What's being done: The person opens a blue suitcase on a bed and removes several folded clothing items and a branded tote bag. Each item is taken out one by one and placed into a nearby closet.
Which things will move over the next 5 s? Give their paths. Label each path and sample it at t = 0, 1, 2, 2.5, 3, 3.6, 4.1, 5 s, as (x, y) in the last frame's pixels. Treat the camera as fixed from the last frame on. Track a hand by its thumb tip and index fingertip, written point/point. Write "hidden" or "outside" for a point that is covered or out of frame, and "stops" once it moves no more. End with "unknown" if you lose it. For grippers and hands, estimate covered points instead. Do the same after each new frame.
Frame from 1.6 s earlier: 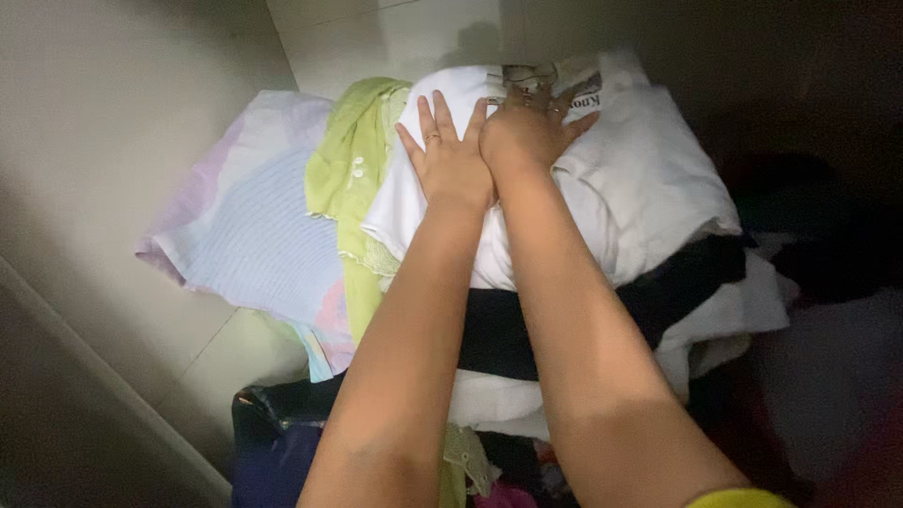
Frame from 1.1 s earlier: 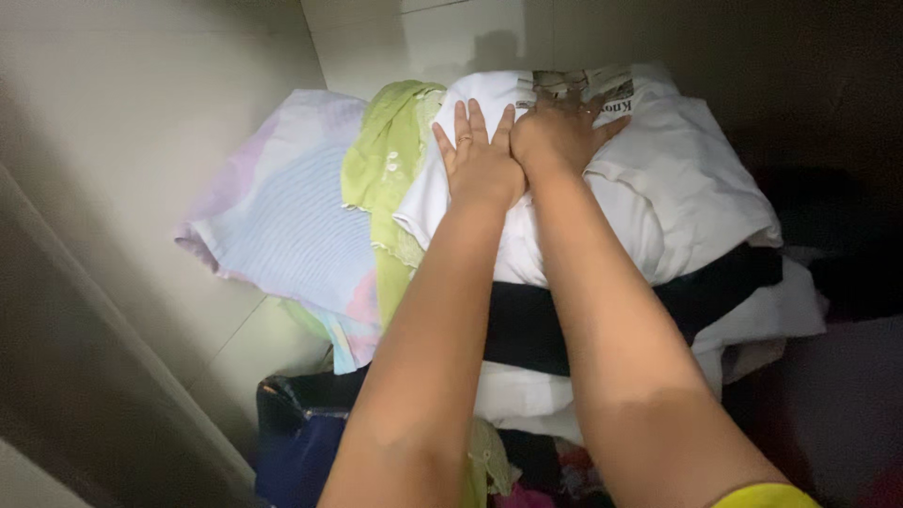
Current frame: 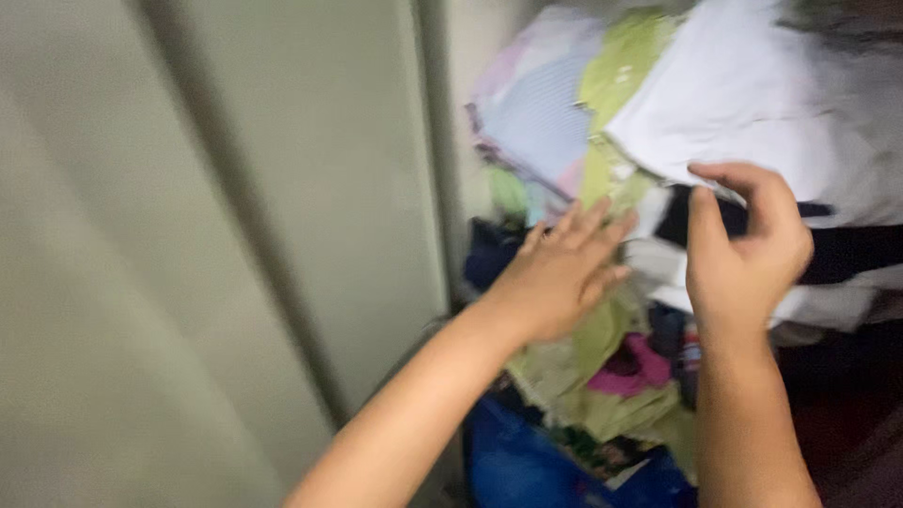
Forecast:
left hand: (620, 277)/(629, 216) outside unknown
right hand: (697, 199)/(701, 185) outside unknown

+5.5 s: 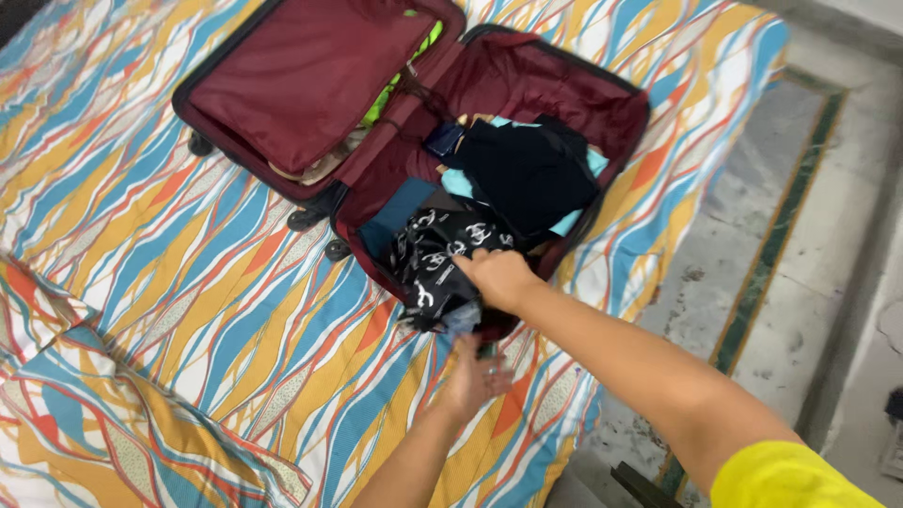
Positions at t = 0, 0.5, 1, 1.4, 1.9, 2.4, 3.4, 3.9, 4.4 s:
black logo-print garment bundled with orange and grey clothes: (451, 268) (498, 410) outside hidden hidden hidden hidden hidden hidden
left hand: (473, 338)/(496, 339) (449, 389)/(499, 357) outside unknown
right hand: (479, 283)/(456, 264) (595, 507)/(567, 460) unknown

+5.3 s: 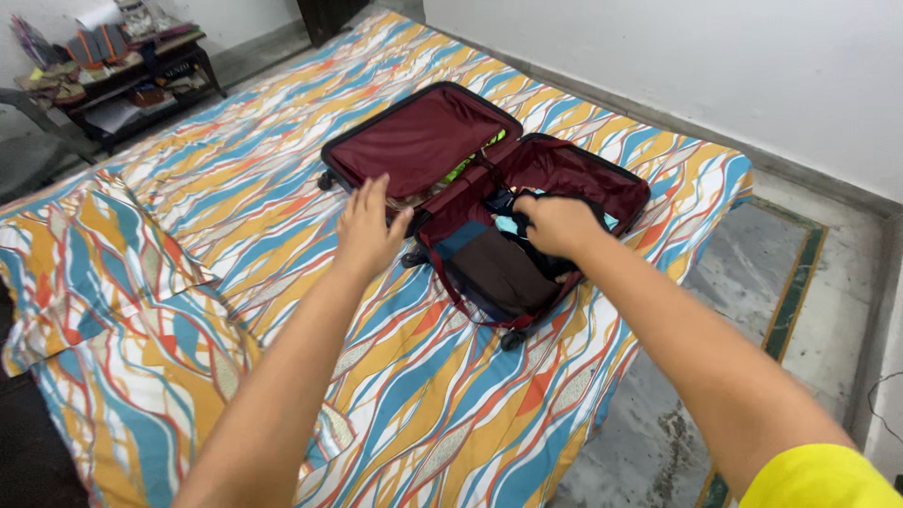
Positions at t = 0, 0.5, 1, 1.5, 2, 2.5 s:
folded dark brown garment: (501, 275) (501, 275) (501, 275) (481, 280) stops
left hand: (410, 213)/(384, 176) (465, 288)/(452, 265) (486, 334)/(467, 291) (488, 338)/(467, 293) (487, 337)/(463, 302) (486, 333)/(469, 290)
right hand: (533, 228)/(521, 210) (521, 292)/(508, 278) (492, 318)/(505, 278) (498, 321)/(510, 289) (508, 321)/(489, 303) (506, 320)/(523, 298)

